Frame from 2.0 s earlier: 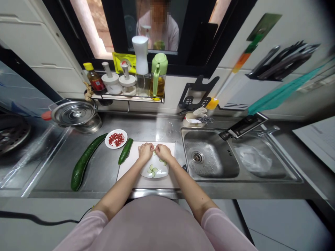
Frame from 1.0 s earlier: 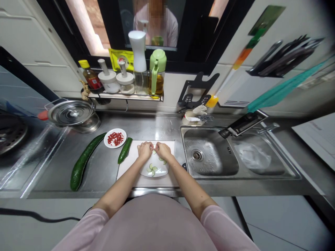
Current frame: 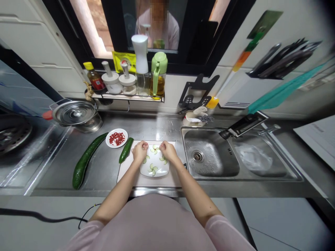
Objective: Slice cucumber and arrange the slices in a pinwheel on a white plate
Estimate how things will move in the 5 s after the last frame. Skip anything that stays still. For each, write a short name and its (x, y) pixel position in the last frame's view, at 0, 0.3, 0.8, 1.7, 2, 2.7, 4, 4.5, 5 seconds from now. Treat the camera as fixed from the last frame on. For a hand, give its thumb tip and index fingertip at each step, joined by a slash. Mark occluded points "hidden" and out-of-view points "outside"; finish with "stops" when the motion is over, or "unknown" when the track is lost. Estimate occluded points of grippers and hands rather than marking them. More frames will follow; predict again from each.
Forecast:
small red chili slice: hidden hidden hidden hidden (112, 138) (149, 143) (161, 154) (163, 157) (164, 158)
left hand: (146, 146)/(147, 145) (142, 147)/(142, 146) (117, 141)/(116, 141) (113, 140)/(114, 140) (113, 139)/(114, 140) (146, 143)/(148, 144) (160, 153)/(160, 154) (161, 155)/(161, 155) (161, 156)/(162, 158)
right hand: (161, 147)/(161, 147) (161, 157)/(161, 158) (161, 162)/(164, 165) (163, 162)/(165, 165) (164, 162)/(165, 165) (161, 152)/(162, 154) (163, 155)/(164, 155) (167, 157)/(167, 158) (166, 158)/(165, 159)

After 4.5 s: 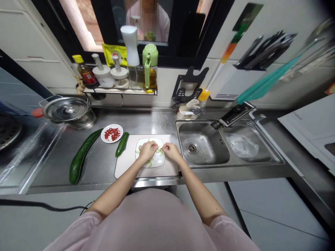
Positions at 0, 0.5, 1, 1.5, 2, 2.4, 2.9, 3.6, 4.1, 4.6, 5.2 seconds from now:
left hand: (157, 146)/(157, 147) (157, 148)/(158, 149) (158, 149)/(158, 150) (158, 148)/(158, 151) (158, 148)/(158, 151) (158, 148)/(158, 151) (158, 148)/(158, 151) (147, 143)/(148, 143) (121, 144)/(121, 143) (103, 137)/(103, 136) (107, 137)/(108, 136)
right hand: (163, 148)/(163, 149) (162, 149)/(161, 151) (162, 150)/(161, 151) (162, 149)/(162, 151) (163, 149)/(162, 148) (161, 149)/(162, 149) (162, 149)/(162, 149) (169, 145)/(169, 145) (175, 150)/(175, 150) (174, 148)/(174, 148) (171, 149)/(173, 150)

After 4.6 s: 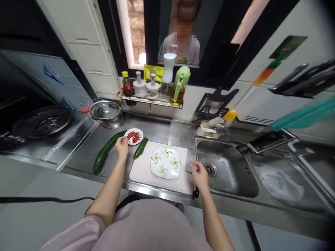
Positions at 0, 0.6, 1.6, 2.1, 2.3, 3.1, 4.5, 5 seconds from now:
small red chili slice: hidden hidden hidden (128, 134) (129, 135) (164, 153) (162, 169) (162, 169)
left hand: (127, 138)/(126, 138) (128, 139)/(129, 139) (130, 139)/(128, 139) (127, 134)/(127, 134) (129, 134)/(128, 133) (164, 155)/(161, 151) (160, 169)/(161, 169) (160, 169)/(161, 169)
right hand: (191, 164)/(191, 164) (188, 164)/(189, 165) (187, 165)/(187, 167) (186, 166)/(186, 167) (185, 165)/(185, 166) (167, 157)/(165, 155) (165, 170)/(164, 172) (165, 170)/(164, 172)

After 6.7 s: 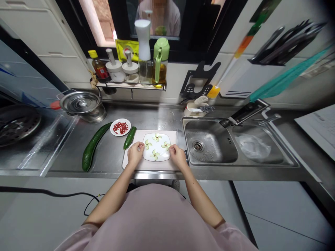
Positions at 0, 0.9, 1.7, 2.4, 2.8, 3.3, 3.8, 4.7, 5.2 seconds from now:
small red chili slice: hidden hidden hidden hidden hidden (121, 127) (137, 134) (148, 140) (148, 140)
left hand: (143, 146)/(144, 146) (134, 140)/(135, 139) (115, 129)/(115, 128) (117, 128)/(117, 127) (116, 127)/(117, 128) (121, 126)/(122, 126) (135, 135)/(136, 134) (146, 140)/(147, 141) (146, 140)/(147, 141)
right hand: (171, 149)/(169, 150) (172, 150)/(170, 151) (171, 146)/(171, 148) (171, 145)/(171, 148) (171, 147)/(172, 149) (170, 148)/(170, 150) (174, 149)/(173, 150) (150, 141)/(150, 141) (149, 141)/(149, 142)

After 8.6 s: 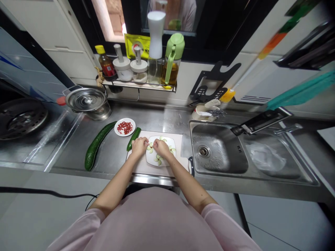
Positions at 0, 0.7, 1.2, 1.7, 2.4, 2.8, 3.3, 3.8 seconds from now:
left hand: (148, 144)/(148, 143) (150, 145)/(149, 144) (147, 143)/(147, 142) (142, 142)/(141, 140) (146, 155)/(144, 152) (149, 157)/(147, 153) (148, 159)/(147, 153) (145, 166)/(142, 158)
right hand: (154, 145)/(154, 145) (154, 146)/(153, 146) (153, 146)/(153, 146) (161, 141)/(161, 142) (176, 161)/(177, 157) (173, 159)/(175, 157) (176, 159)/(178, 157) (184, 166)/(187, 164)

